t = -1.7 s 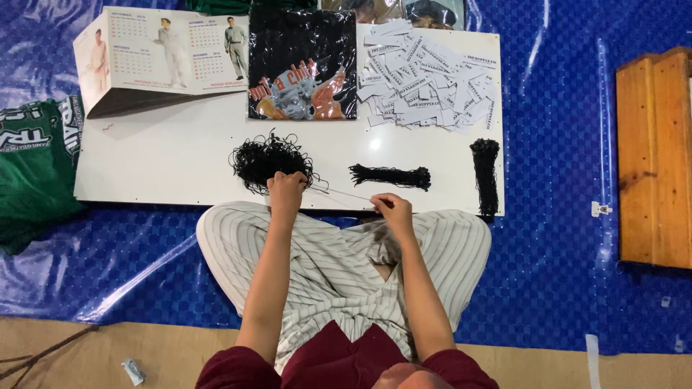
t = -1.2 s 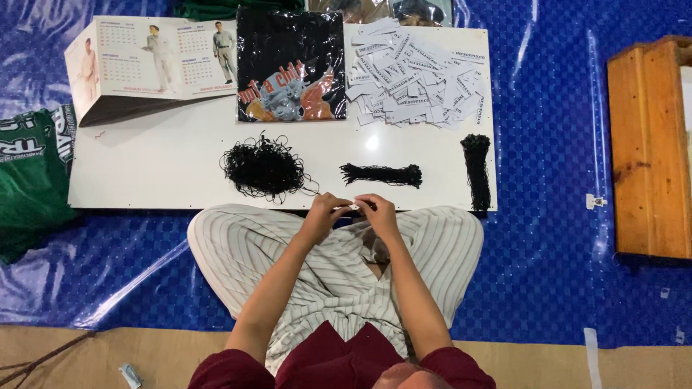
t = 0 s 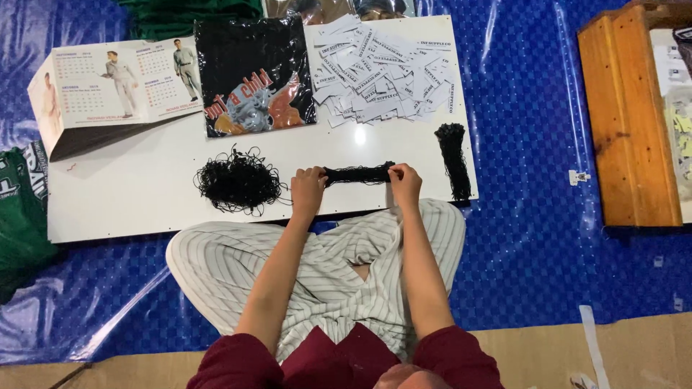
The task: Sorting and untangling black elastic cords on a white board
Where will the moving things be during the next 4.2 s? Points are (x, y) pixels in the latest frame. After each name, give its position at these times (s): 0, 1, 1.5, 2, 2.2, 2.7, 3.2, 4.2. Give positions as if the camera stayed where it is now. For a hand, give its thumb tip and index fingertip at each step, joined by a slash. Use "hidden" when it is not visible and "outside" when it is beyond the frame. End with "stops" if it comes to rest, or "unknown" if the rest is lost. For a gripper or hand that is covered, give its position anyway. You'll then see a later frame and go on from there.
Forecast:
single black elastic cord: hidden hidden hidden hidden hidden (293, 203) (291, 204) (353, 179)
left hand: (326, 179)/(322, 173) (261, 182)/(255, 180) (251, 181)/(249, 179) (259, 178)/(256, 177) (256, 173)/(253, 171) (326, 210)/(324, 204) (324, 210)/(325, 204) (319, 183)/(320, 180)
right hand: (391, 170)/(392, 169) (400, 167)/(400, 163) (397, 167)/(397, 163) (398, 167)/(398, 164) (396, 170)/(396, 166) (323, 209)/(324, 202) (326, 209)/(326, 208) (387, 168)/(390, 164)

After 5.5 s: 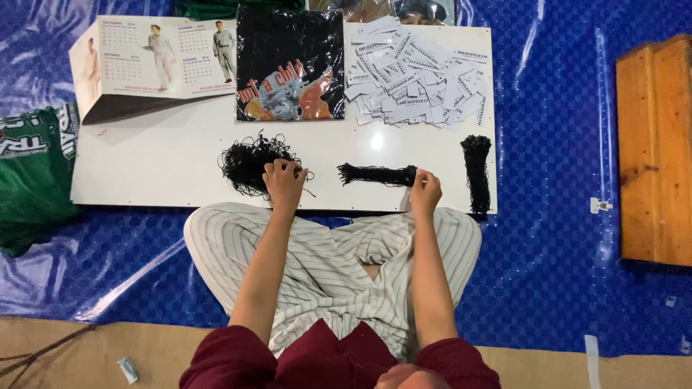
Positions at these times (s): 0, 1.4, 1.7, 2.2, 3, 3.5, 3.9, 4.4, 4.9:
single black elastic cord: hidden (339, 194) (372, 184) (382, 173) hidden hidden hidden hidden hidden
left hand: (306, 170)/(295, 170) (352, 206)/(353, 200) (342, 187)/(342, 184) (350, 170)/(345, 168) (270, 171)/(265, 169) (290, 165)/(284, 163) (339, 195)/(339, 192) (342, 203)/(341, 199) (338, 206)/(337, 203)
right hand: (419, 172)/(419, 171) (361, 202)/(361, 196) (404, 180)/(406, 173) (418, 172)/(421, 165) (425, 172)/(424, 167) (423, 173)/(422, 168) (364, 196)/(366, 189) (347, 202)/(348, 195) (342, 203)/(342, 198)

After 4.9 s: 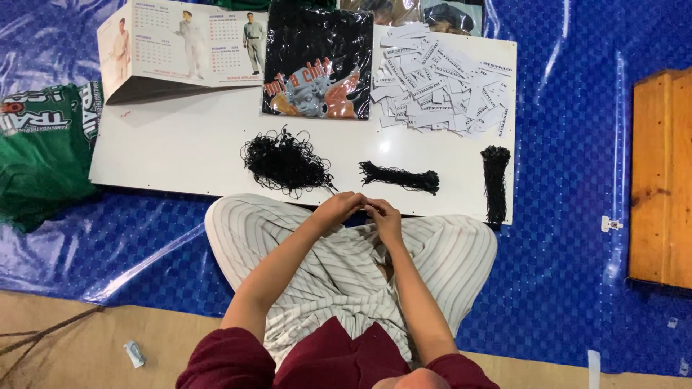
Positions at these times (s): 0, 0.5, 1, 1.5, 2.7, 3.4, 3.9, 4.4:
single black elastic cord: (334, 191) (356, 197) (346, 192) (379, 211) (367, 211) (377, 201) (378, 200) (403, 193)
left hand: (363, 207)/(363, 204) (353, 198)/(354, 196) (308, 176)/(306, 174) (294, 165)/(297, 156) (368, 223)/(370, 207) (365, 200)/(364, 197) (360, 196)/(362, 200) (353, 190)/(355, 193)
right hand: (366, 204)/(366, 199) (373, 203)/(373, 198) (372, 205)/(374, 202) (380, 207)/(381, 205) (372, 212)/(371, 207) (392, 204)/(391, 202) (392, 201)/(393, 198) (432, 192)/(436, 189)

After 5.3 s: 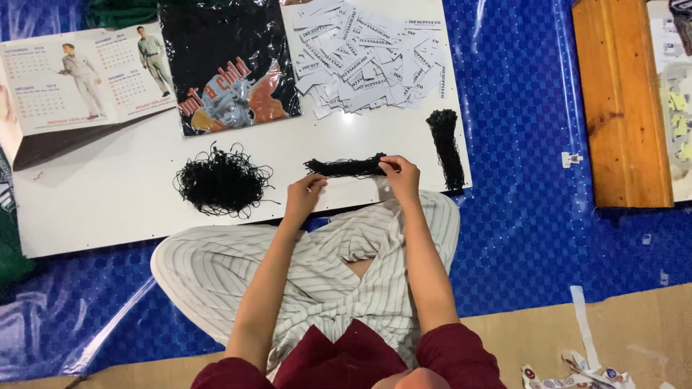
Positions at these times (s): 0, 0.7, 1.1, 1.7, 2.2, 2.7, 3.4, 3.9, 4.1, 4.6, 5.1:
tangled pile of black cords: (222, 183) (222, 183) (217, 183) (213, 166) (221, 163) (226, 170) (244, 172) stops
single black elastic cord: hidden hidden hidden hidden hidden hidden (271, 187) (281, 198) (316, 194) (328, 199) (331, 215)
left hand: (325, 182)/(326, 178) (319, 175)/(313, 171) (229, 194)/(211, 185) (179, 195)/(163, 184) (254, 198)/(250, 180) (243, 183)/(239, 182) (288, 198)/(289, 199) (313, 207)/(312, 202) (306, 198)/(305, 194) (275, 186)/(274, 183) (330, 219)/(330, 212)
right hand: (381, 161)/(382, 159) (383, 163)/(388, 158) (383, 163)/(389, 158) (387, 164)/(390, 159) (386, 165)/(388, 159) (385, 164)/(386, 159) (352, 183)/(349, 176) (319, 204)/(318, 201) (340, 189)/(338, 189) (367, 187)/(366, 189) (332, 212)/(332, 210)

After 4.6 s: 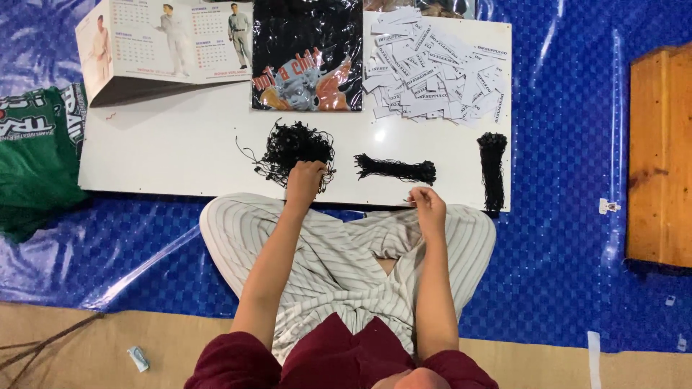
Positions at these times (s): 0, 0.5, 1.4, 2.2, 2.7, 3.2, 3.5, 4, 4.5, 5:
single black elastic cord: (373, 192) (374, 208) (398, 168) hidden hidden hidden hidden hidden hidden hidden
single black elastic cord: hidden hidden hidden hidden hidden hidden hidden hidden (349, 188) (379, 189)
left hand: (324, 171)/(323, 168) (372, 212)/(373, 205) (365, 164)/(363, 158) (330, 160)/(323, 152) (302, 163)/(300, 160) (339, 178)/(335, 172) (338, 178)/(334, 172) (336, 177)/(337, 175) (370, 200)/(372, 196) (364, 191)/(364, 183)
right hand: (413, 189)/(412, 191) (377, 205)/(377, 203) (434, 166)/(433, 167) (442, 164)/(440, 164) (554, 388)/(537, 381) outside outside outside (372, 199)/(370, 191) (394, 188)/(395, 185)

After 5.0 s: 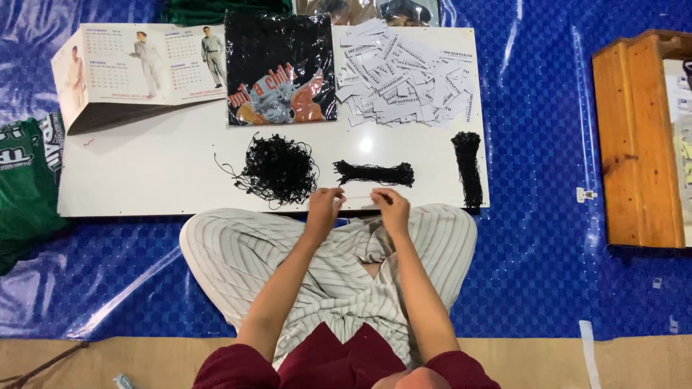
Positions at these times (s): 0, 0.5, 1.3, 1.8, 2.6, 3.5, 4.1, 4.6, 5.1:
single black elastic cord: (358, 196) (374, 176) hidden hidden hidden hidden hidden hidden hidden
single black elastic cord: hidden hidden hidden hidden hidden (344, 194) (360, 189) (367, 184) (374, 174)
left hand: (344, 199)/(343, 191) (340, 179)/(336, 174) (308, 189)/(305, 181) (284, 183)/(280, 178) (275, 166)/(281, 167) (334, 195)/(335, 192) (310, 183)/(309, 181) (338, 190)/(330, 187) (341, 178)/(336, 176)
right hand: (372, 194)/(373, 191) (410, 169)/(413, 168) (412, 171)/(414, 168) (409, 172)/(410, 170) (410, 173)/(410, 169) (362, 194)/(362, 191) (393, 185)/(392, 185) (399, 179)/(399, 178) (412, 176)/(413, 171)

